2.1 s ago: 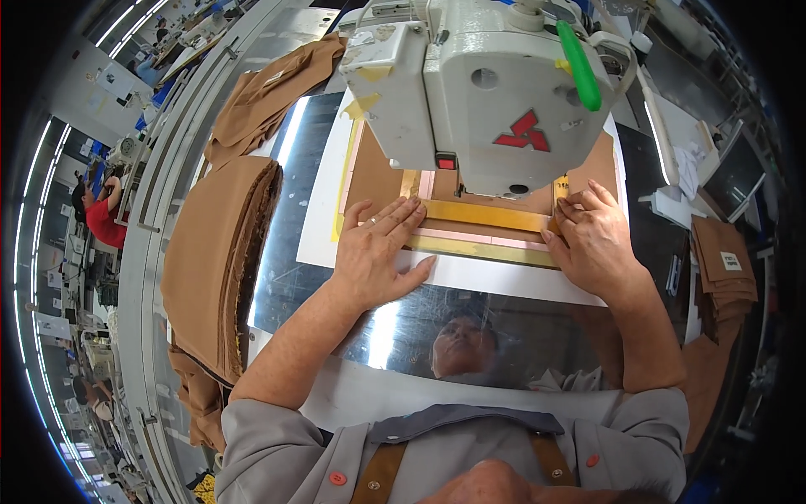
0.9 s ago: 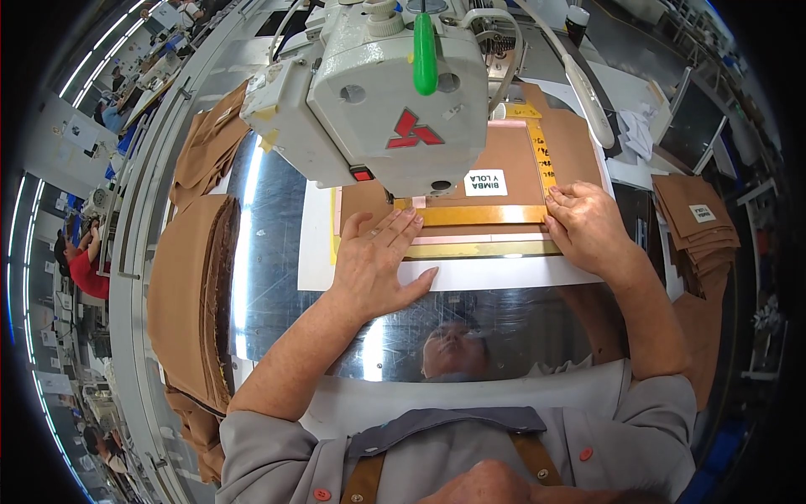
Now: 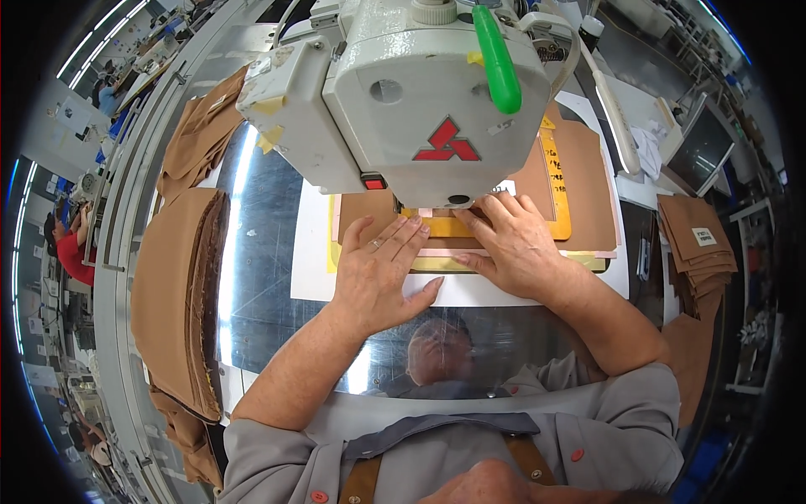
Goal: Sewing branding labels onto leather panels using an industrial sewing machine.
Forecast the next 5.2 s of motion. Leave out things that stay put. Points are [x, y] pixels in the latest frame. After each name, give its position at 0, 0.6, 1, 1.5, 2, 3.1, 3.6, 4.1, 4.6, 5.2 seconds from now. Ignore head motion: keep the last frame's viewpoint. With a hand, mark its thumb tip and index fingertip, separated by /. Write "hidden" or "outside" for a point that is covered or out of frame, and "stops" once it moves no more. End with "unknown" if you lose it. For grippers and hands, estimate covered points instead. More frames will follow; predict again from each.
brown panel with white brand label: [529, 183] [526, 178] [520, 178] [519, 172] [522, 170] [521, 178] [522, 168] [497, 174] stops
left hand: [430, 277]/[424, 232] [438, 281]/[434, 235] [371, 212]/[304, 172] [378, 192]/[314, 140] [377, 191]/[320, 138] [406, 226]/[369, 189] [411, 245]/[380, 211] [370, 349]/[352, 288] [369, 341]/[357, 293] [374, 346]/[352, 301]
right hand: [460, 258]/[463, 211] [461, 257]/[468, 213] [459, 254]/[466, 212] [458, 248]/[465, 205] [459, 249]/[466, 209] [459, 255]/[470, 216] [468, 254]/[479, 215] [678, 179]/[684, 165] [681, 175]/[706, 164] [690, 176]/[710, 163]

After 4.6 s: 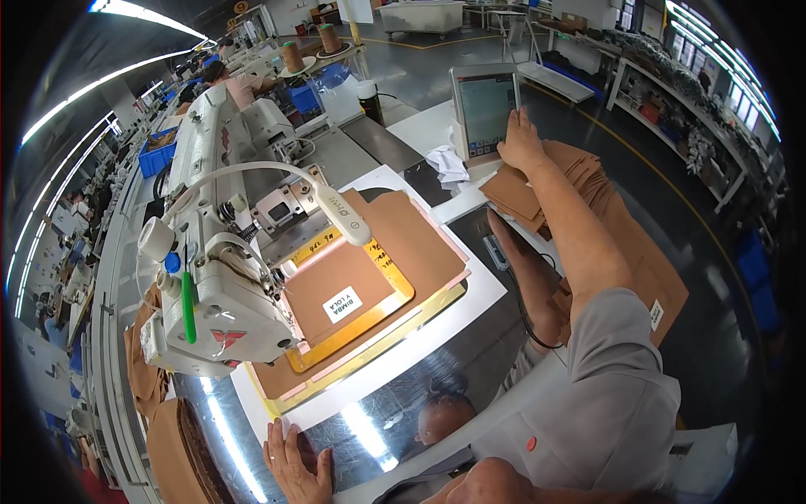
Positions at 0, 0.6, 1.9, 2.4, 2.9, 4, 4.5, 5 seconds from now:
brown panel with white brand label: [346, 285] [346, 285] [346, 285] [346, 285] [331, 279] [346, 300] [440, 420] [383, 439]
left hand: [325, 452]/[292, 425] [332, 453]/[296, 431] [334, 442]/[297, 420] [288, 366]/[268, 348] [285, 364]/[280, 357] [290, 373]/[289, 376] [402, 402]/[359, 368] [365, 407]/[330, 382]
right hand: [499, 143]/[514, 111] [514, 132]/[524, 103] [487, 189]/[483, 170] [442, 258]/[441, 239] [436, 257]/[435, 250] [468, 273]/[472, 273] outside [508, 269]/[511, 250]

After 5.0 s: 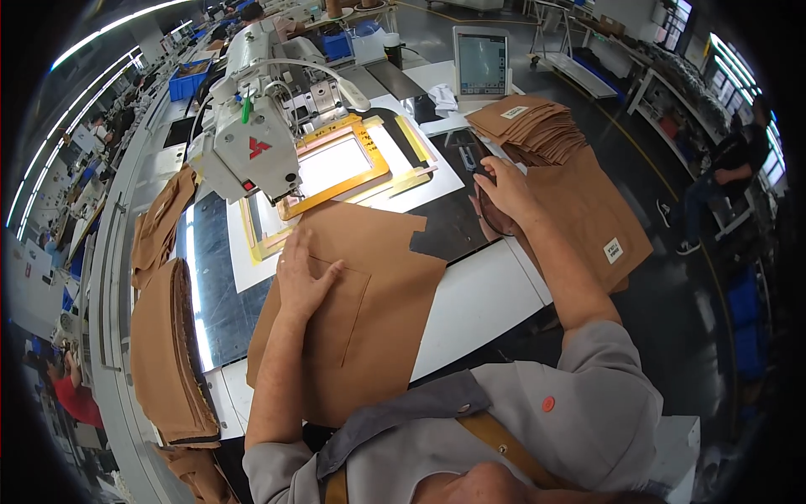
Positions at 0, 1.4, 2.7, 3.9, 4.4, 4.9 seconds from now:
brown panel with white brand label: [346, 302] [341, 314] [342, 313] [404, 249] [497, 133] [473, 247]
small thread snips: [467, 157] [340, 227] [337, 229] hidden hidden hidden
left hand: [338, 264]/[314, 238] [375, 283]/[363, 263] [381, 289]/[370, 264] [389, 181]/[371, 137] [480, 87]/[477, 66] [440, 216]/[417, 200]
right hand: [475, 177]/[481, 165] [348, 236]/[345, 224] [345, 233]/[343, 223] [405, 366]/[405, 334] [480, 221]/[502, 183] [562, 194]/[552, 184]

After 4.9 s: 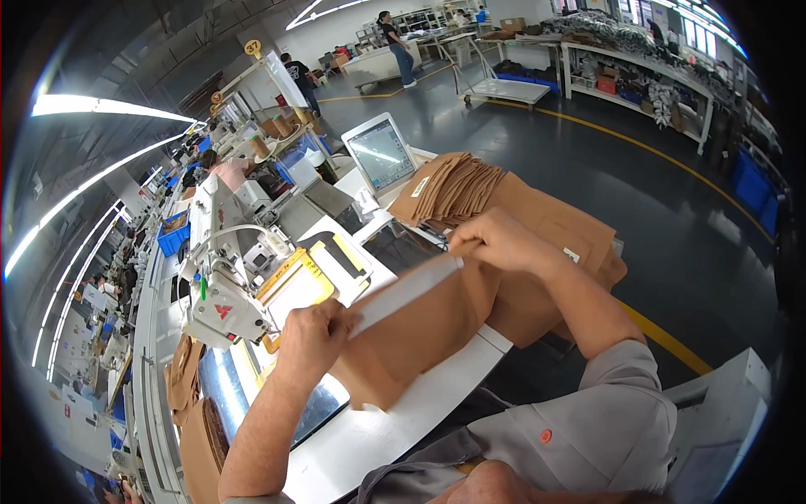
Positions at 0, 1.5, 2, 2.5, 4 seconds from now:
brown panel with white brand label: [409, 330] [535, 253] stops
plain brown panel: [198, 454] [198, 454] [198, 454] [198, 454] [195, 475]
left hand: [358, 322]/[339, 315] [390, 365]/[383, 351] [330, 379]/[311, 361] [302, 359]/[285, 347] [209, 452]/[213, 454]
right hand: [468, 249]/[454, 246] [466, 268]/[454, 263] [354, 354]/[344, 344] [357, 353]/[349, 345] [357, 347]/[349, 342]

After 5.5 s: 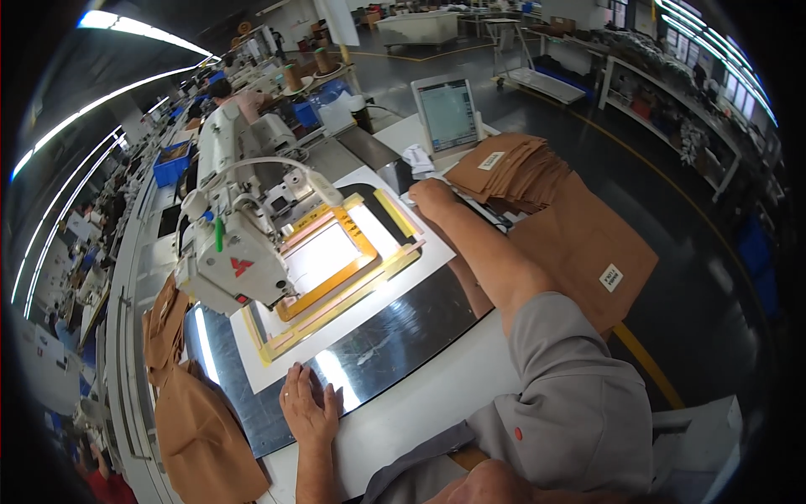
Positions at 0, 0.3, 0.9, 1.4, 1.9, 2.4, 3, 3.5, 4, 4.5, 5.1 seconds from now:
thin white backing strip: [409, 198] [406, 195] [337, 332] [329, 347] [349, 331] [344, 314] [331, 306] [330, 303] [329, 301] [329, 307] [323, 314]
left hand: [329, 389]/[306, 372] [321, 385]/[301, 370] [343, 367]/[318, 334] [312, 358]/[309, 357] [311, 354]/[307, 351] [326, 334]/[324, 326] [333, 325]/[308, 310] [337, 321]/[307, 311] stops
right hand: [411, 201]/[414, 201] [405, 193]/[407, 193] [346, 328]/[352, 320] [352, 339]/[350, 337] [395, 317]/[384, 308] [389, 286]/[380, 283] [370, 302]/[366, 270] [368, 301]/[371, 269] [367, 299]/[372, 267] [360, 303]/[368, 266] [356, 292]/[373, 257]

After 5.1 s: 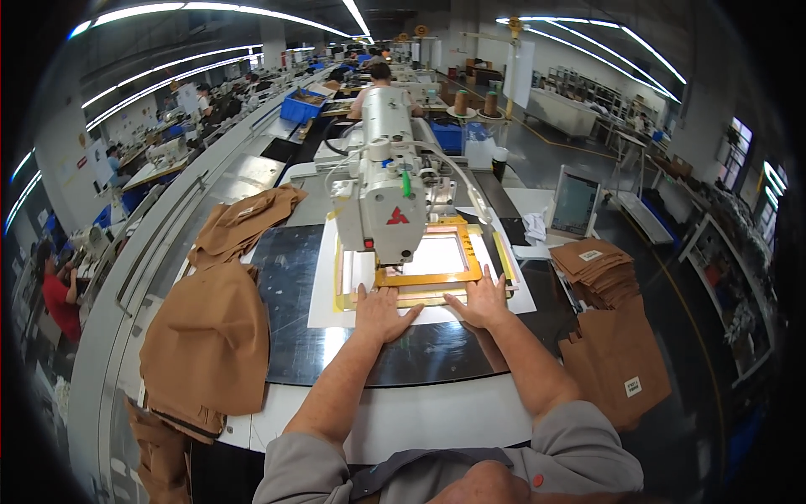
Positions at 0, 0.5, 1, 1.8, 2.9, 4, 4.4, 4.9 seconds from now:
plain brown panel: [204, 340] [204, 340] [291, 340] [404, 383] [416, 372] [433, 347] [433, 336] [431, 275]
left hand: [423, 306]/[393, 287] [318, 297]/[285, 272] [343, 344]/[353, 334] [360, 344]/[352, 327] [353, 319]/[350, 316] [365, 294]/[362, 289] [358, 282]/[354, 281] [373, 239]/[373, 229]
right hand: [446, 297]/[469, 281] [461, 286]/[495, 263] [481, 323]/[485, 302] [482, 351]/[494, 347] [492, 315]/[499, 300] [489, 287]/[489, 284] [487, 271]/[488, 272] [467, 221]/[471, 222]

